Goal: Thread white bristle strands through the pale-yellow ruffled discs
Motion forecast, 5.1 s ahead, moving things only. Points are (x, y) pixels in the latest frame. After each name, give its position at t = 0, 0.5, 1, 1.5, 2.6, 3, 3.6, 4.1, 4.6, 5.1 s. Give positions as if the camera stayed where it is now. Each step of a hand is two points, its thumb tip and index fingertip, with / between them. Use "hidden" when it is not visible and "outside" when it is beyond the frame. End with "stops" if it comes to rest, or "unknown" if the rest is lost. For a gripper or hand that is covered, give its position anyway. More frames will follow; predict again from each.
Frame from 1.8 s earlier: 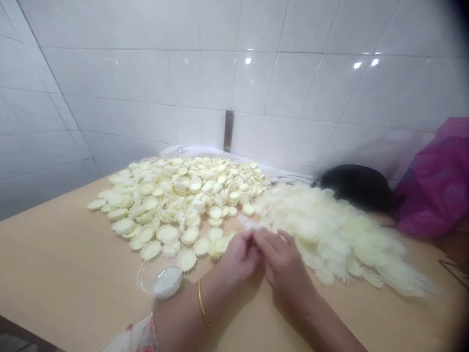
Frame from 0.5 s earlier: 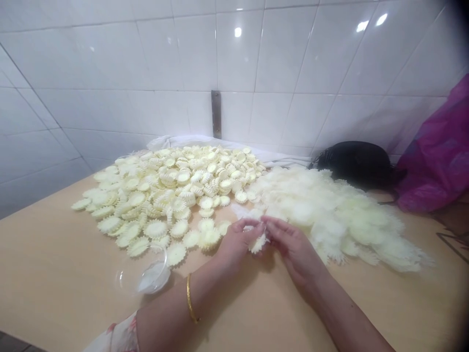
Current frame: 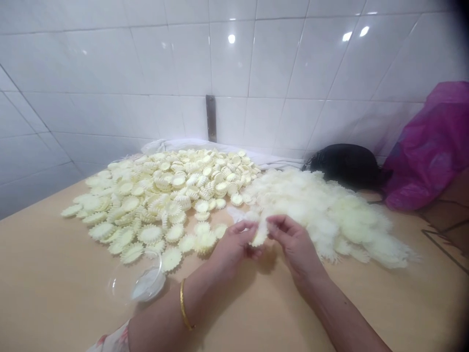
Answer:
stack of pale-yellow ruffled discs: (259, 236) (258, 243) (252, 240) (251, 237) (259, 251) (262, 248) (255, 245) (257, 245) (259, 241) (254, 244)
left hand: (263, 228)/(260, 229) (266, 236)/(261, 228) (264, 242)/(260, 232) (264, 234)/(260, 233) (260, 222)/(266, 241) (269, 246)/(264, 235) (263, 228)/(253, 241) (263, 232)/(260, 237) (264, 236)/(259, 233) (260, 229)/(251, 237)
right hand: (267, 225)/(269, 224) (285, 213)/(284, 214) (296, 202)/(289, 204) (262, 227)/(258, 232) (262, 227)/(263, 239) (318, 207)/(318, 198) (263, 225)/(264, 242) (296, 211)/(290, 216) (285, 217)/(281, 221) (257, 231)/(255, 237)

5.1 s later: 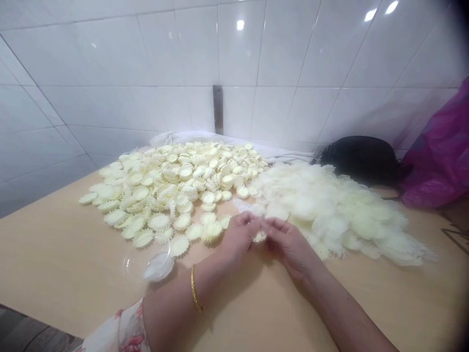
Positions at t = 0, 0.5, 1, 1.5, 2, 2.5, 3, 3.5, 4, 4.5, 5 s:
stack of pale-yellow ruffled discs: (259, 235) (256, 237) (263, 233) (267, 231) (263, 235) (268, 228) (269, 224) (263, 227) (260, 235) (259, 228) (262, 227)
left hand: (265, 220)/(257, 228) (265, 212)/(255, 229) (270, 225)/(263, 228) (270, 227)/(262, 221) (271, 223)/(262, 222) (276, 225)/(263, 227) (271, 222)/(265, 223) (269, 225)/(263, 229) (270, 220)/(259, 231) (264, 215)/(259, 227) (271, 225)/(261, 229)
right hand: (262, 222)/(260, 227) (259, 229)/(263, 235) (313, 199)/(313, 203) (288, 211)/(284, 214) (265, 223)/(266, 228) (271, 215)/(274, 229) (286, 207)/(288, 219) (325, 199)/(327, 194) (266, 219)/(264, 228) (289, 208)/(285, 218) (272, 216)/(266, 220)

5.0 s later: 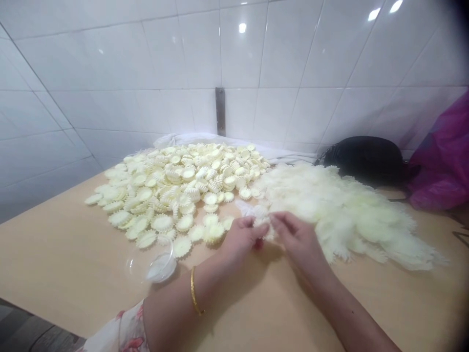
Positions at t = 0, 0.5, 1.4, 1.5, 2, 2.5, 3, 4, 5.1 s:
stack of pale-yellow ruffled discs: (264, 229) (259, 225) (269, 227) (270, 226) (270, 232) (265, 235) (267, 227) (266, 239) (267, 233)
left hand: (273, 226)/(263, 231) (272, 229)/(261, 231) (273, 225)/(264, 225) (272, 226)/(262, 227) (272, 226)/(258, 233) (270, 221)/(262, 228) (268, 218)/(266, 225) (274, 230)/(261, 234) (281, 234)/(275, 229)
right hand: (274, 217)/(268, 221) (269, 221)/(267, 229) (282, 214)/(283, 226) (288, 212)/(288, 223) (306, 207)/(300, 200) (269, 224)/(269, 230) (276, 215)/(280, 226) (265, 227)/(265, 230) (300, 204)/(301, 214)

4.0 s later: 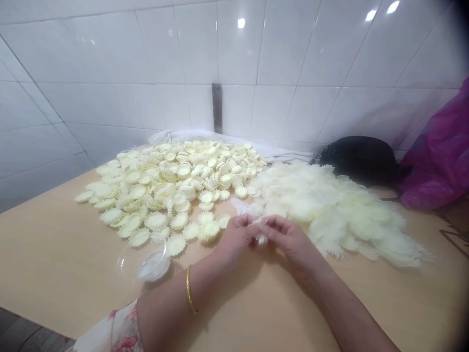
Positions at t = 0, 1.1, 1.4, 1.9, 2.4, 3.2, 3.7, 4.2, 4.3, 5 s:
stack of pale-yellow ruffled discs: (261, 237) (263, 231) (267, 237) (256, 237) (264, 227) (260, 231) (264, 224) (270, 225) (269, 228) (263, 224)
thin translucent ruffled disc: hidden (289, 212) (333, 291) stops
left hand: (269, 228)/(256, 232) (276, 232)/(270, 227) (274, 230)/(268, 236) (267, 220)/(257, 228) (267, 224)/(259, 224) (268, 226)/(254, 229) (263, 217)/(260, 222) (266, 216)/(260, 224) (267, 219)/(258, 226) (262, 213)/(261, 228)
right hand: (260, 225)/(261, 228) (295, 203)/(296, 213) (340, 191)/(351, 191) (258, 228)/(263, 230) (281, 206)/(286, 217) (262, 223)/(262, 227) (263, 222)/(270, 225) (275, 210)/(277, 219) (270, 213)/(274, 216) (266, 213)/(270, 231)

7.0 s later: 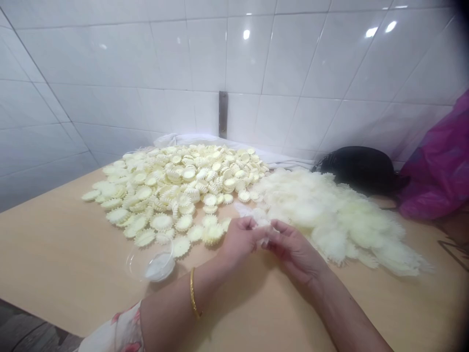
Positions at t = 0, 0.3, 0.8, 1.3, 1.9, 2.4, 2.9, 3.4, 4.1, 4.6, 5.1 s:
stack of pale-yellow ruffled discs: (265, 234) (272, 227) (272, 224) (272, 226) (281, 227) (282, 220) (273, 225) (264, 229) (263, 237) (271, 229) (266, 235)
left hand: (274, 229)/(256, 236) (270, 222)/(269, 233) (273, 230)/(264, 234) (278, 235)/(273, 233) (264, 227)/(259, 234) (277, 223)/(281, 235) (265, 212)/(269, 220) (267, 232)/(265, 219) (271, 222)/(261, 236) (272, 227)/(265, 232) (272, 229)/(263, 238)
right hand: (268, 229)/(268, 229) (274, 220)/(273, 227) (278, 216)/(278, 225) (275, 219)/(280, 224) (301, 208)/(304, 208) (292, 213)/(286, 211) (271, 235)/(256, 224) (270, 225)/(271, 220) (268, 225)/(269, 233) (271, 228)/(272, 217) (277, 219)/(278, 219)

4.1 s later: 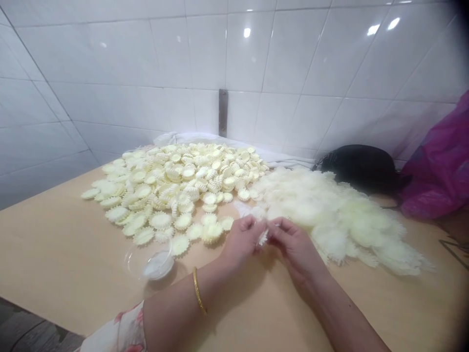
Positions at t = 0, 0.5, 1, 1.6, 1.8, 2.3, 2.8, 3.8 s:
stack of pale-yellow ruffled discs: (263, 236) (271, 228) (266, 234) (259, 235) (259, 235) (259, 245) (260, 237) (268, 234)
left hand: (270, 221)/(261, 234) (272, 225)/(265, 231) (272, 227)/(263, 237) (269, 221)/(263, 229) (269, 221)/(265, 227) (273, 227)/(266, 229) (269, 225)/(258, 232) (270, 237)/(265, 225)
right hand: (268, 223)/(269, 232) (271, 226)/(272, 215) (277, 217)/(278, 218) (274, 222)/(282, 231) (273, 222)/(284, 233) (271, 225)/(282, 235) (284, 223)/(283, 224) (276, 220)/(274, 229)

